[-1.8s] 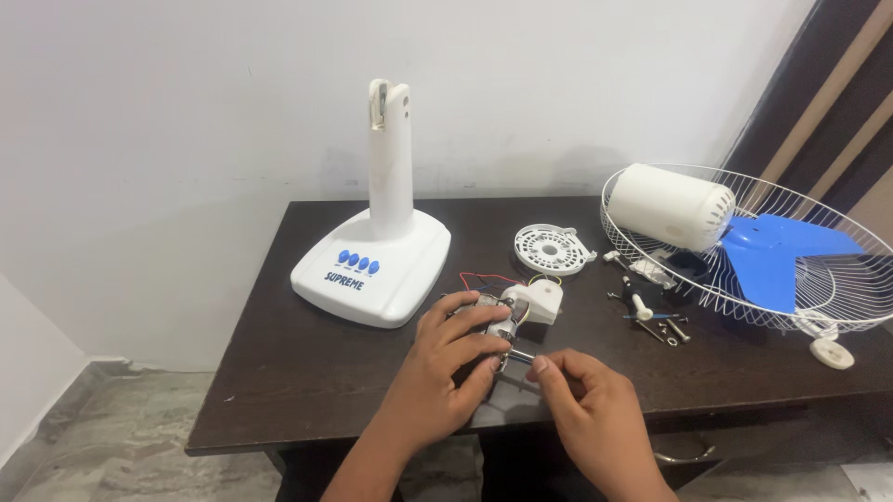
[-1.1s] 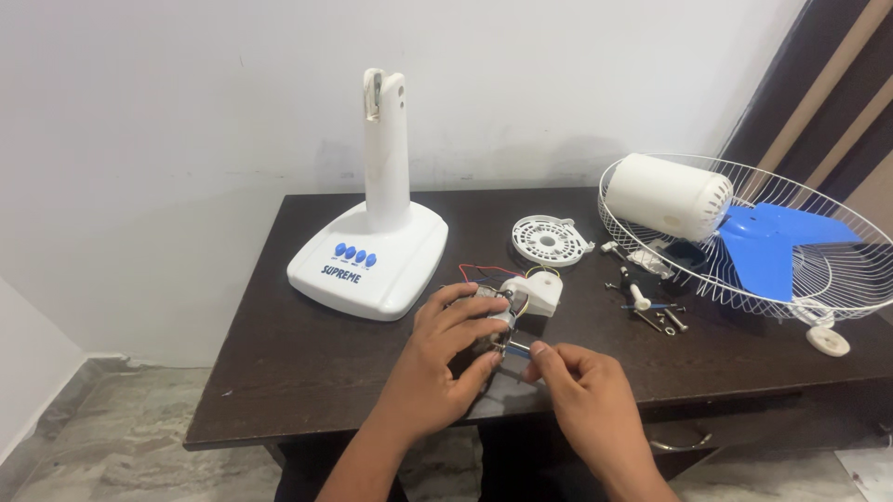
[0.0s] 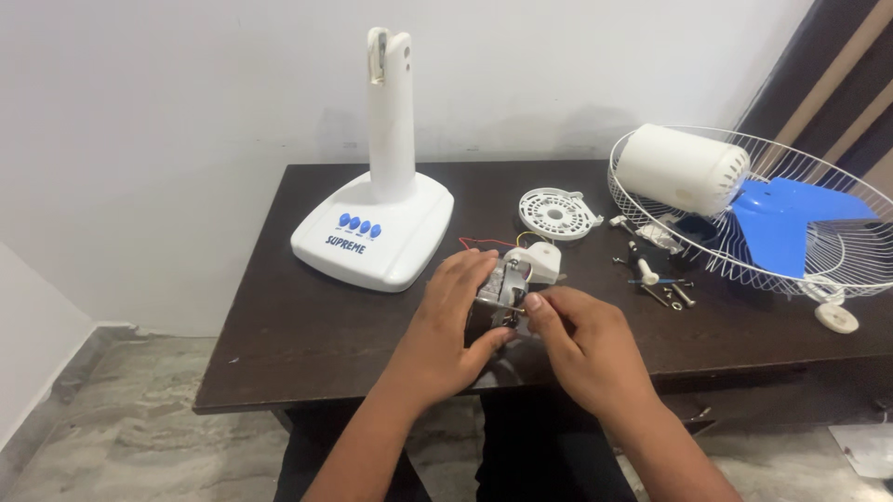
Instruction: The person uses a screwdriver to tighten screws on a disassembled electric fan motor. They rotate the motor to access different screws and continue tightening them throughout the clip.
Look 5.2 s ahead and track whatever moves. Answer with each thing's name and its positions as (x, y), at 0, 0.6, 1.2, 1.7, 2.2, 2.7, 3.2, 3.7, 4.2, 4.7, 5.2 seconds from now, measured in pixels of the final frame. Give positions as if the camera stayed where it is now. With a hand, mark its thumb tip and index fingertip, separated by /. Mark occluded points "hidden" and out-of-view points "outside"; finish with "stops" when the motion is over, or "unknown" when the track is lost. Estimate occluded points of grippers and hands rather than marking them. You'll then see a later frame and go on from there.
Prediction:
left hand: (508, 337)/(493, 259) (509, 339)/(493, 258) (513, 340)/(497, 265) (510, 339)/(500, 271) stops
right hand: (537, 303)/(535, 314) (528, 303)/(524, 319) (527, 303)/(529, 312) (530, 300)/(524, 314) (529, 298)/(527, 331) (521, 309)/(522, 325) (519, 310)/(520, 320) (519, 310)/(518, 315) (532, 294)/(518, 328) (522, 301)/(520, 327) (523, 295)/(524, 315)

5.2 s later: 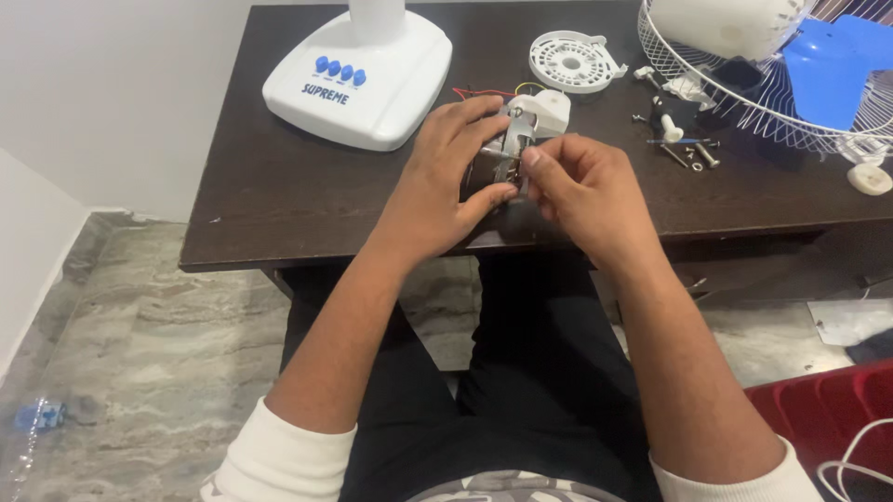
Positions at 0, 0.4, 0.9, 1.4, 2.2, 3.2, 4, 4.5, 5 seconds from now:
right hand: (529, 151)/(528, 177) (531, 153)/(524, 181) (540, 144)/(529, 175) (530, 167)/(537, 160) (528, 164)/(525, 179) (525, 172)/(521, 182) (532, 164)/(526, 194) (529, 168)/(524, 183) (528, 171)/(521, 182)

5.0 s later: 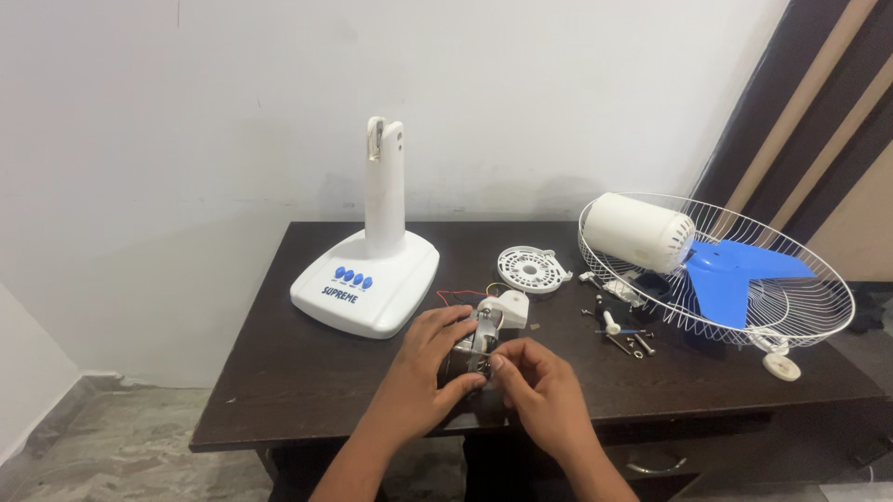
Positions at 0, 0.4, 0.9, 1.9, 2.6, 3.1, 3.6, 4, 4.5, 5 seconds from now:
right hand: (497, 358)/(492, 366) (504, 349)/(496, 377) (496, 358)/(495, 365) (492, 361)/(495, 363) (494, 350)/(493, 355) (489, 365)/(492, 351) (486, 364)/(493, 356) (489, 362)/(494, 357) (488, 357)/(498, 354) (488, 358)/(498, 345)

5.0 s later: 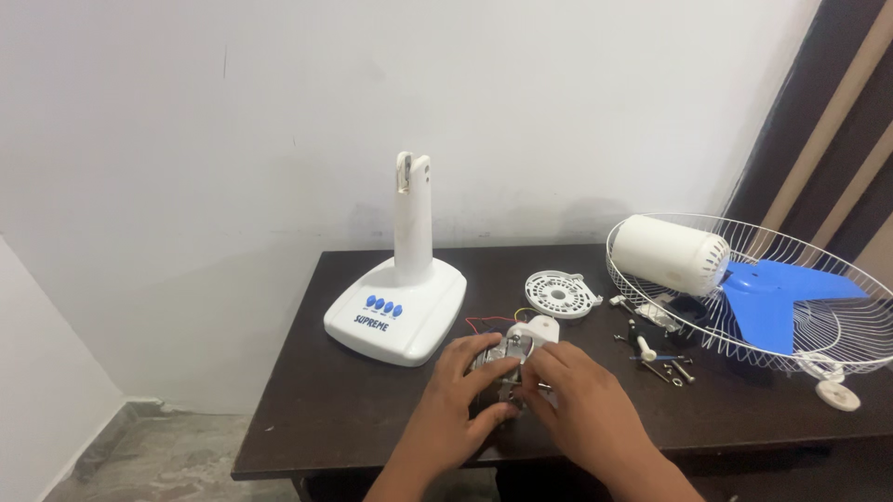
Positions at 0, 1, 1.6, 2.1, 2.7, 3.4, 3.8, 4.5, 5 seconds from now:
left hand: (512, 413)/(513, 362) (513, 418)/(516, 364) (513, 420)/(516, 365) (513, 418)/(517, 364) (512, 419)/(515, 364) (506, 419)/(512, 366) (509, 418)/(514, 364) (508, 415)/(487, 329) (507, 412)/(488, 329)

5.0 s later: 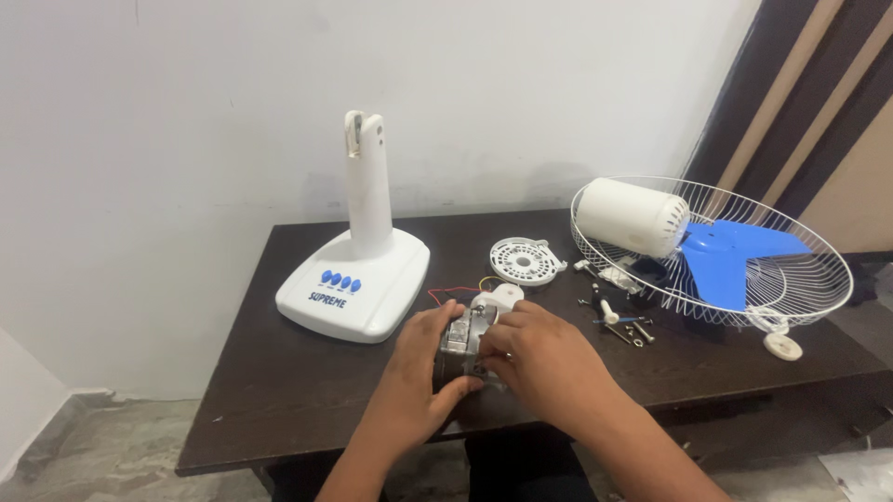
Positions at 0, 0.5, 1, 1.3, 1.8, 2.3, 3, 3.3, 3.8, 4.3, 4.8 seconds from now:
left hand: (476, 385)/(452, 301) (476, 387)/(454, 302) (479, 388)/(458, 305) (476, 385)/(458, 305) (480, 386)/(460, 309) (477, 381)/(454, 304) (280, 362)/(248, 350) (277, 355)/(250, 353) (274, 354)/(253, 345) (276, 402)/(234, 355) outside/(434, 490)
right hand: (491, 365)/(490, 356) (489, 359)/(488, 357) (490, 370)/(485, 359) (485, 363)/(488, 354) (497, 364)/(495, 349) (635, 325)/(639, 314) (620, 328)/(623, 322) (628, 302)/(633, 301) (557, 392)/(557, 370) (558, 425)/(550, 405) (564, 454)/(550, 439)

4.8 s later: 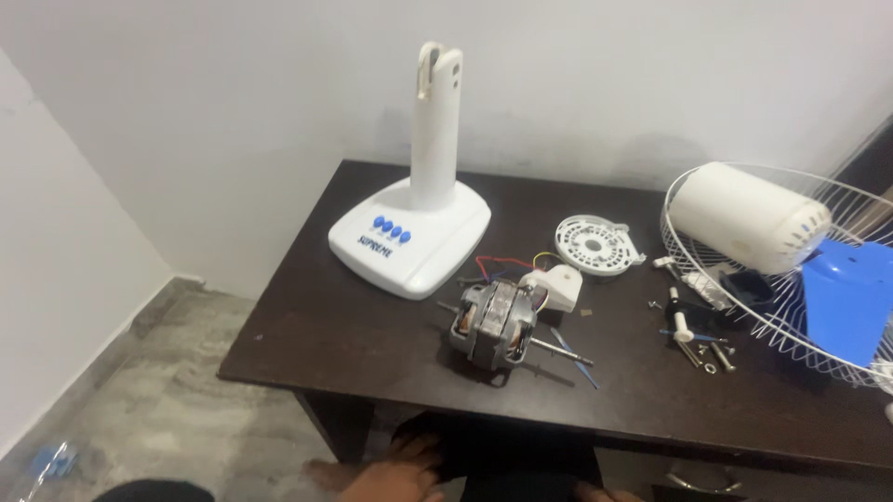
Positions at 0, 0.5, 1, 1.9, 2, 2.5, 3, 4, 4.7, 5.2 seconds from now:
metal fan motor with white bracket: (494, 323) (494, 323) (494, 323) (494, 323) (494, 323) (494, 323) (491, 343) (472, 347) (454, 371) (461, 377)
thin blue screwdriver: (575, 357) (552, 375) (557, 381) (578, 404) (575, 403) (545, 410) (572, 364) (587, 342) (591, 344) (467, 406)
left hand: (431, 495)/(435, 469) (391, 433)/(387, 419) (394, 445)/(366, 465) (388, 480)/(386, 468) (387, 469)/(386, 456) outside/(440, 466) (548, 346)/(481, 297) (487, 369)/(448, 314) (454, 406)/(440, 341) (469, 429)/(446, 332)
right hand: (572, 482)/(563, 461) (553, 423)/(562, 386) (553, 433)/(565, 397) (591, 438)/(584, 425) (592, 438)/(584, 420) (565, 422)/(568, 413) (587, 379)/(578, 375) (598, 370)/(591, 372) (609, 368)/(600, 372) (495, 432)/(487, 452)

